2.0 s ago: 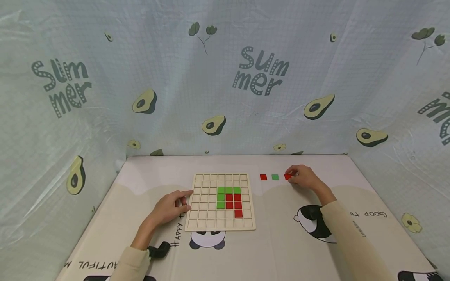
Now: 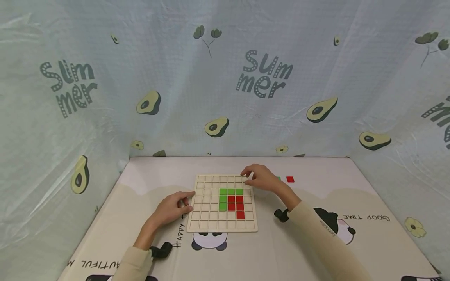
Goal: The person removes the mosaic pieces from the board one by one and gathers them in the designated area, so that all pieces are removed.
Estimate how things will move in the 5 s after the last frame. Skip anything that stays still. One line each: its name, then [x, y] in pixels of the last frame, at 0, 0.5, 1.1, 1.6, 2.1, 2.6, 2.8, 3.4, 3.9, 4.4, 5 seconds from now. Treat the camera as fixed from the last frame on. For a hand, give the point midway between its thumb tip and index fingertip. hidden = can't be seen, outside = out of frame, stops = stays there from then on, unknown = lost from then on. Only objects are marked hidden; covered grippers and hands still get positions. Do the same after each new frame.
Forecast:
green square mosaic tile: [223, 192] [223, 192] [223, 192] [223, 192] [223, 192] [223, 192] [223, 192] [223, 191] [223, 191] [225, 190] [235, 186]
right hand: [241, 179] [227, 183] [220, 188] [219, 189] [219, 191] [219, 191] [219, 191] [220, 189] [219, 188] [221, 186] [231, 183]

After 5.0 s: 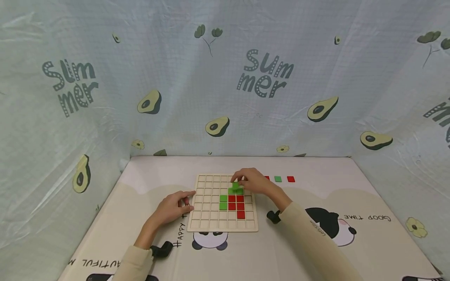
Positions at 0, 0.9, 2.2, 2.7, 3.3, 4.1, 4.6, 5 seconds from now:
green square mosaic tile: [236, 186] [265, 181] [298, 180] [303, 180] stops
right hand: [232, 183] [262, 179] [295, 177] stops

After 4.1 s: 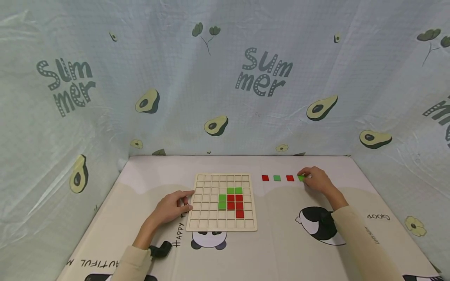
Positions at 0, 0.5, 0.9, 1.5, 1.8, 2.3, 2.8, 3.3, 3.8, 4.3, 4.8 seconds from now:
right hand: [298, 177] [298, 177] [297, 175] [289, 172] [282, 171] [270, 173] [251, 179] [235, 183] [222, 190] [217, 196] [217, 197]

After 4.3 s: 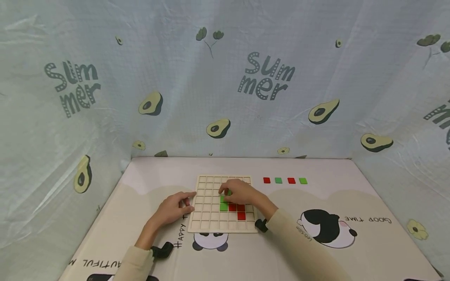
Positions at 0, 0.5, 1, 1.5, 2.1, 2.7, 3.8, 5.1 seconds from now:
green square mosaic tile: [224, 200] [224, 200] [223, 200] [224, 199] [224, 199] [232, 194] [266, 190] [269, 190]
right hand: [218, 197] [218, 199] [219, 199] [219, 199] [220, 197] [228, 192] [262, 187] [266, 188]

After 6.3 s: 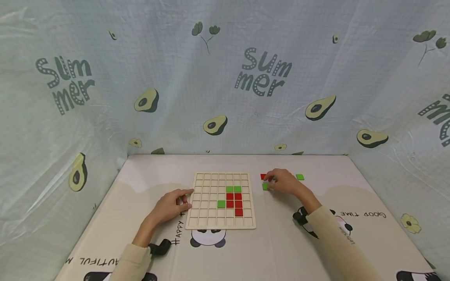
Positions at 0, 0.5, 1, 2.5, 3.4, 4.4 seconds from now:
right hand: [263, 183] [249, 184] [227, 194] [216, 205] [217, 202] [222, 197]

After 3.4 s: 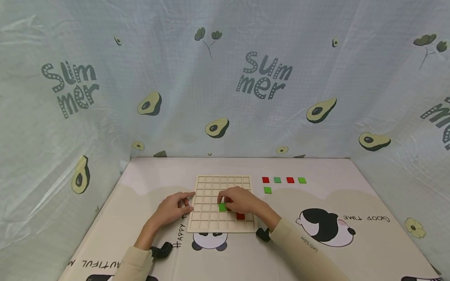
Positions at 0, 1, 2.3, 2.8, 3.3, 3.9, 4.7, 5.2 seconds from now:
green square mosaic tile: [223, 207] [227, 203] [268, 191] [278, 190] stops
right hand: [218, 205] [224, 200] [265, 189] [276, 186] [279, 186] [278, 188] stops

